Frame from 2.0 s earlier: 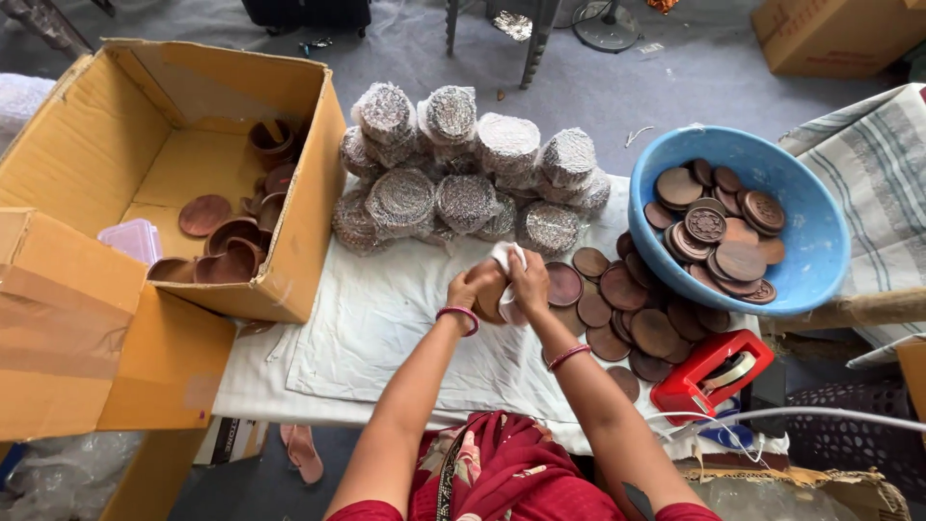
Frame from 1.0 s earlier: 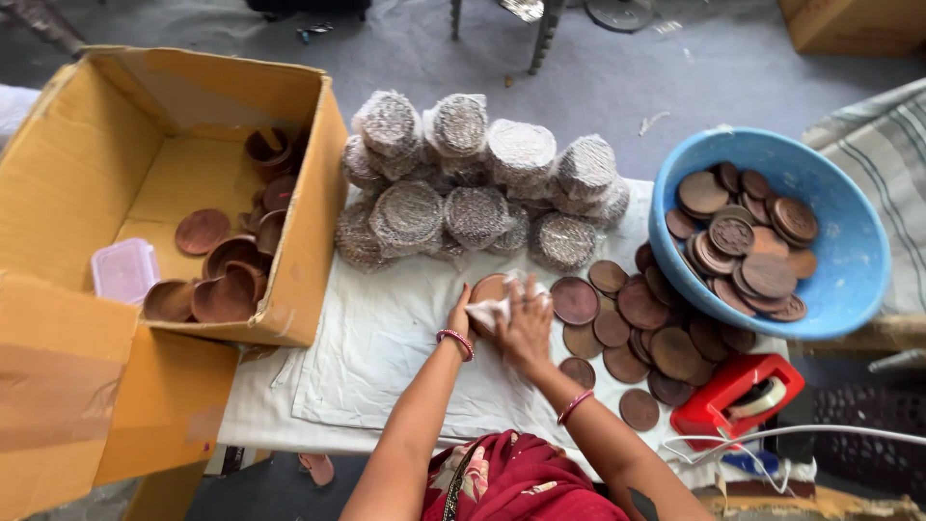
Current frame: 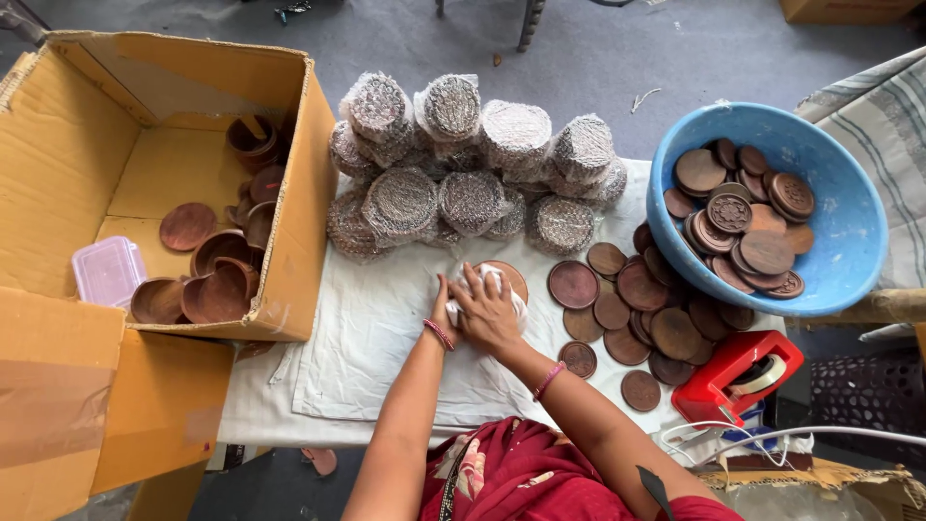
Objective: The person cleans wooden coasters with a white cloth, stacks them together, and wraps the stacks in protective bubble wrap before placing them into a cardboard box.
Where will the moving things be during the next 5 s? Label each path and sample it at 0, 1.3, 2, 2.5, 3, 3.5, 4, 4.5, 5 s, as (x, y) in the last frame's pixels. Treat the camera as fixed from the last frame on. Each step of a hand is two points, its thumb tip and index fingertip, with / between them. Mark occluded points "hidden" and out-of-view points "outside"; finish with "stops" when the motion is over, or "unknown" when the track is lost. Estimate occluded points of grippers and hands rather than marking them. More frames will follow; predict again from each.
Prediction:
stack of round wooden coasters: (498, 289) (479, 301) (489, 287) (482, 300) (494, 289) (484, 304) (479, 291) (484, 304) (489, 293)
small white cloth: (488, 291) (473, 276) (487, 286) (473, 270) (488, 293) (479, 280) (483, 290) (481, 274) (502, 281)
right hand: (454, 309)/(450, 277) (465, 266)/(476, 262) (463, 305)/(458, 272) (480, 259)/(498, 242) (463, 313)/(459, 279) (481, 266)/(489, 261) (478, 309)/(473, 275) (480, 261)/(488, 256) (496, 306)/(489, 291)

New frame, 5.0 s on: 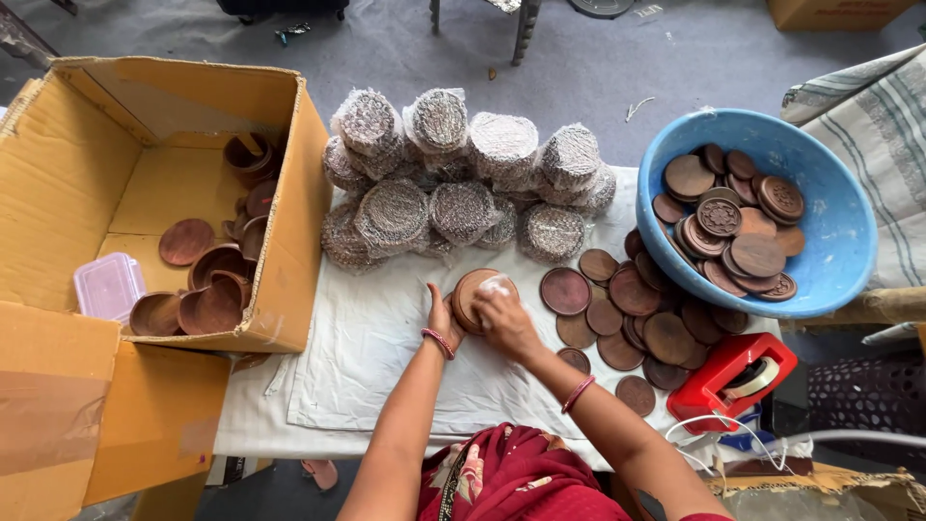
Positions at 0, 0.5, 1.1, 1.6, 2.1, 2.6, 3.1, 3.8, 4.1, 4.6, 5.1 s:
small white cloth: (495, 287) (490, 298) (484, 314) (518, 281) (499, 327) (510, 294) (480, 300) (519, 283) (494, 279) (487, 300) (487, 273)
left hand: (427, 282)/(471, 282) (425, 286)/(471, 283) (407, 294)/(465, 287) (440, 288)/(475, 283) (462, 295)/(461, 280) (428, 290)/(461, 281) (405, 298)/(456, 281) (460, 294)/(467, 282) (464, 295)/(468, 283) (416, 291)/(461, 285) (421, 286)/(467, 281)
right hand: (489, 312)/(483, 297) (473, 268)/(479, 267) (457, 349)/(461, 339) (465, 276)/(471, 271) (506, 295)/(516, 288) (452, 276)/(466, 274) (450, 348)/(455, 325) (464, 276)/(470, 276) (484, 289)/(492, 276) (432, 313)/(435, 302) (482, 281)/(489, 272)

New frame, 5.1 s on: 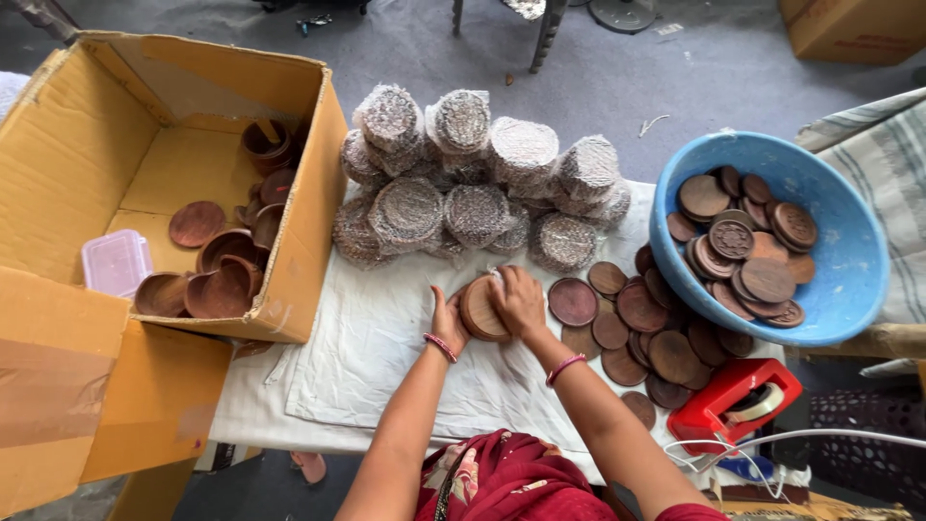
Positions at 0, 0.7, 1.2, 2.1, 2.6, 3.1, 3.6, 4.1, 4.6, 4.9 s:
small white cloth: (498, 275) (523, 295) (514, 301) (500, 292) (515, 291) (503, 276) (498, 320) (508, 310) (518, 300) (545, 307)
left hand: (430, 284)/(476, 281) (439, 283)/(475, 284) (466, 285)/(473, 285) (430, 286)/(472, 281) (458, 283)/(479, 284) (455, 284)/(474, 282) (428, 290)/(479, 295) (472, 295)/(481, 291) stops
right hand: (492, 282)/(499, 274) (465, 279)/(474, 277) (510, 286)/(513, 285) (457, 300)/(456, 291) (494, 315)/(512, 287) (475, 289)/(485, 261) (470, 358)/(469, 346) (481, 277)/(490, 277) (518, 302)/(530, 284) (495, 276)/(497, 271)

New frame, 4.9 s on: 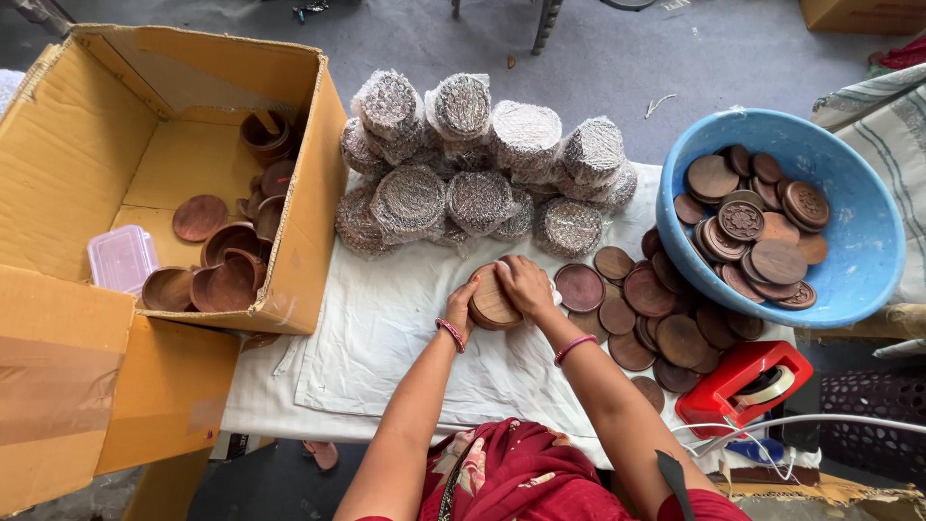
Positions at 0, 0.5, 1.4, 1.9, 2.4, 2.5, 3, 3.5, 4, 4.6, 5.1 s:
small white cloth: (551, 294) (498, 296) (512, 290) (494, 362) (479, 303) (472, 303) (502, 287) (502, 284) (500, 285) (504, 282) (508, 288)
left hand: (475, 277)/(485, 277) (418, 276)/(472, 272) (481, 283)/(478, 274) (480, 283)/(476, 274) (452, 279)/(478, 276) (444, 283)/(476, 289) (466, 281)/(477, 276) (450, 274)/(482, 276) (435, 275)/(478, 274) stops
right hand: (500, 263)/(501, 258) (461, 330)/(466, 318) (503, 261)/(502, 262) (508, 324)/(515, 306) (483, 303)/(491, 305) (465, 309)/(472, 301) (505, 268)/(516, 250) (502, 249)/(511, 245) (497, 251)/(506, 252) stops

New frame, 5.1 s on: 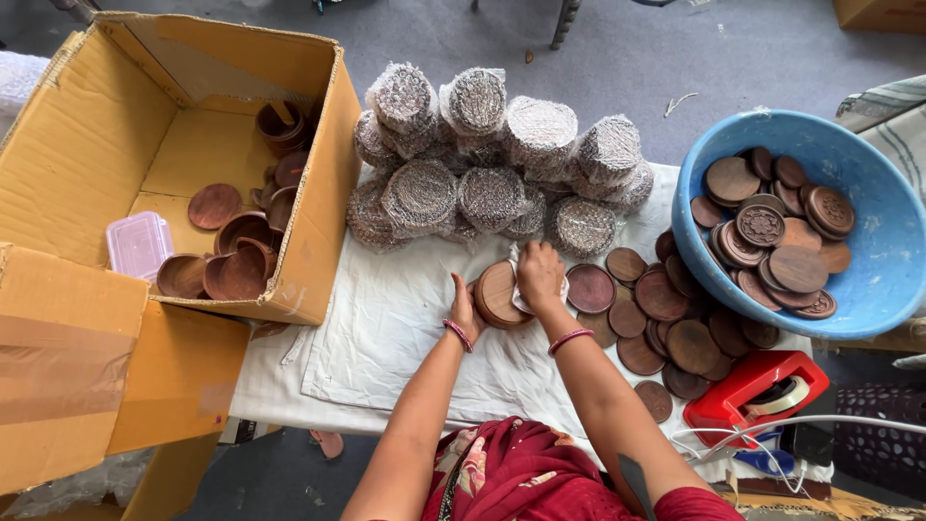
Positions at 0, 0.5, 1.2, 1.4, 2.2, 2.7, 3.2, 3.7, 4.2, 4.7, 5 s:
right hand: (518, 250)/(523, 249) (523, 247)/(527, 247) (486, 270)/(493, 261) (480, 270)/(491, 252) (512, 257)/(516, 246) (517, 252)/(526, 245) (515, 249)/(522, 247) (513, 249)/(519, 251) (517, 256)/(530, 248) (504, 255)/(517, 249) (472, 275)/(484, 258)

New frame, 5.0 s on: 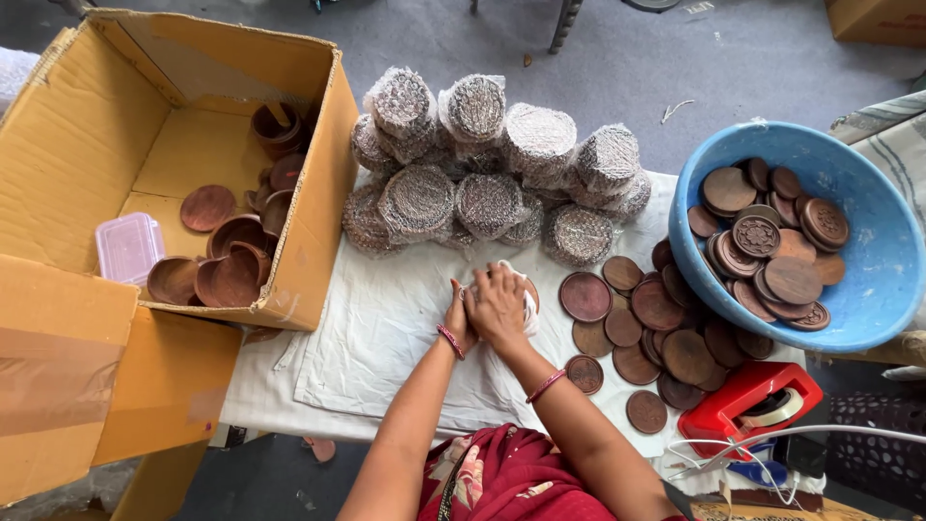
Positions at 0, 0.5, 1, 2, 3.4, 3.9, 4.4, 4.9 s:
left hand: (453, 278)/(491, 276) (452, 278)/(486, 279) (453, 278)/(487, 278) (450, 279)/(487, 281) (449, 280)/(489, 281) (447, 281)/(490, 285) (449, 281)/(495, 286) (491, 298)/(492, 281)
right hand: (472, 284)/(484, 267) (478, 274)/(488, 270) (476, 276)/(485, 271) (494, 280)/(501, 270) (472, 280)/(484, 265) (468, 302)/(471, 287) (469, 313)/(472, 297) (508, 259)/(517, 259)

